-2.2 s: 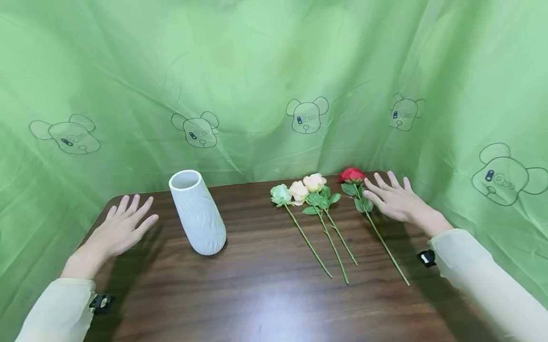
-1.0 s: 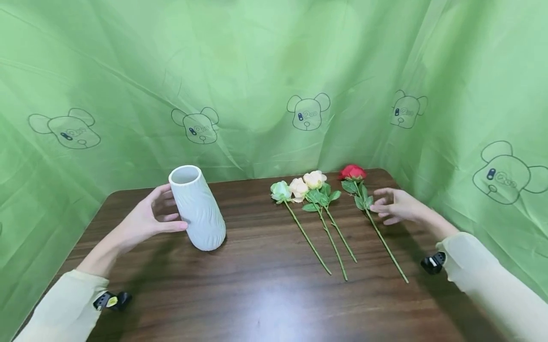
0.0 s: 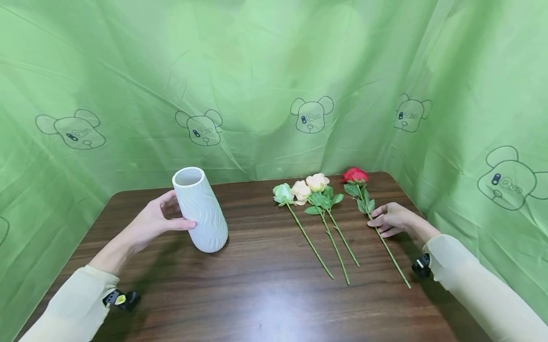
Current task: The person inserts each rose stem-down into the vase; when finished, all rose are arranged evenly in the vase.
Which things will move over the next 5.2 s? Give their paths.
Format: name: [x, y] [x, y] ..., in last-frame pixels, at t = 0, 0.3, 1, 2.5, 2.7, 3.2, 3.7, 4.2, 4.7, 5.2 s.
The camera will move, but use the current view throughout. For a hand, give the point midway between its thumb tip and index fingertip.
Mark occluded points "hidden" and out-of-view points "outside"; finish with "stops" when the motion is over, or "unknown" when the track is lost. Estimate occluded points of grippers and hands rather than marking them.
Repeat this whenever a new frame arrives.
red rose: [369, 215] [369, 215] [371, 212] [347, 179] [350, 176] [366, 186] [352, 175] [339, 158] [320, 150] [284, 132]
right hand: [371, 223] [371, 223] [373, 218] [340, 192] [336, 192] [324, 188] [308, 176] [292, 163] [276, 162] [250, 142]

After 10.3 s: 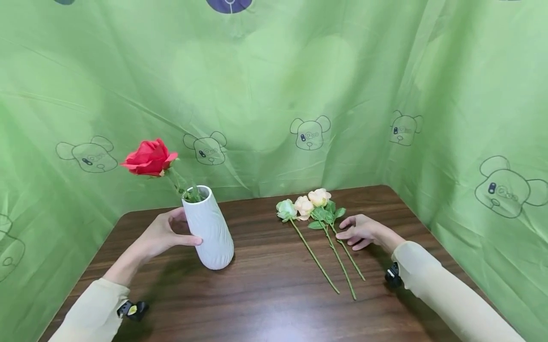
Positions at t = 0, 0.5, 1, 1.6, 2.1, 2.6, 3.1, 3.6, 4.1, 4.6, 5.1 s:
peach rose: [334, 230] [336, 230] [336, 230] [338, 229] [343, 220] [343, 210] [335, 209] [331, 210] [324, 208] [317, 198] [307, 179]
right hand: [340, 233] [338, 236] [339, 236] [340, 235] [343, 224] [340, 206] [337, 200] [333, 200] [327, 200] [323, 193] [311, 178]

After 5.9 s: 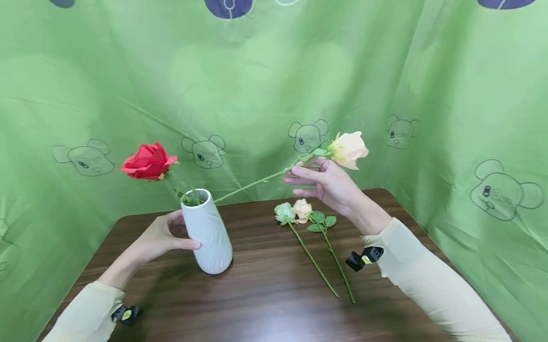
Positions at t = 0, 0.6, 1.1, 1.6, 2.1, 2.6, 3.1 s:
peach rose: [291, 169] [283, 163] [276, 161] [265, 159] [263, 156] [252, 159] [231, 155]
right hand: [295, 168] [284, 163] [277, 162] [266, 161] [262, 158] [250, 163] [222, 166]

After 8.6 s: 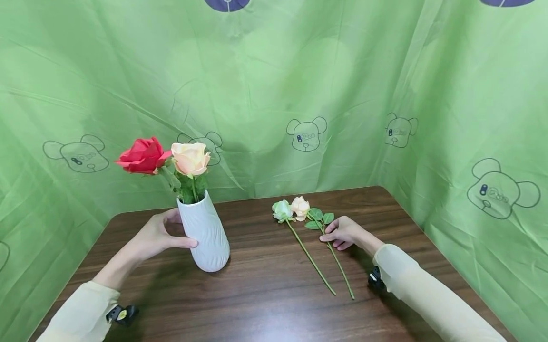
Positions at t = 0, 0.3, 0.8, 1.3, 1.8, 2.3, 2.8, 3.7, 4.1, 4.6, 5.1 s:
peach rose with broad leaves: [328, 241] [328, 241] [328, 240] [326, 239] [326, 241] [326, 240] [326, 236] [310, 205] [306, 188] [291, 169] [279, 159]
right hand: [323, 238] [324, 240] [325, 239] [324, 238] [323, 235] [319, 228] [317, 224] [311, 199] [302, 188] [283, 171] [267, 163]

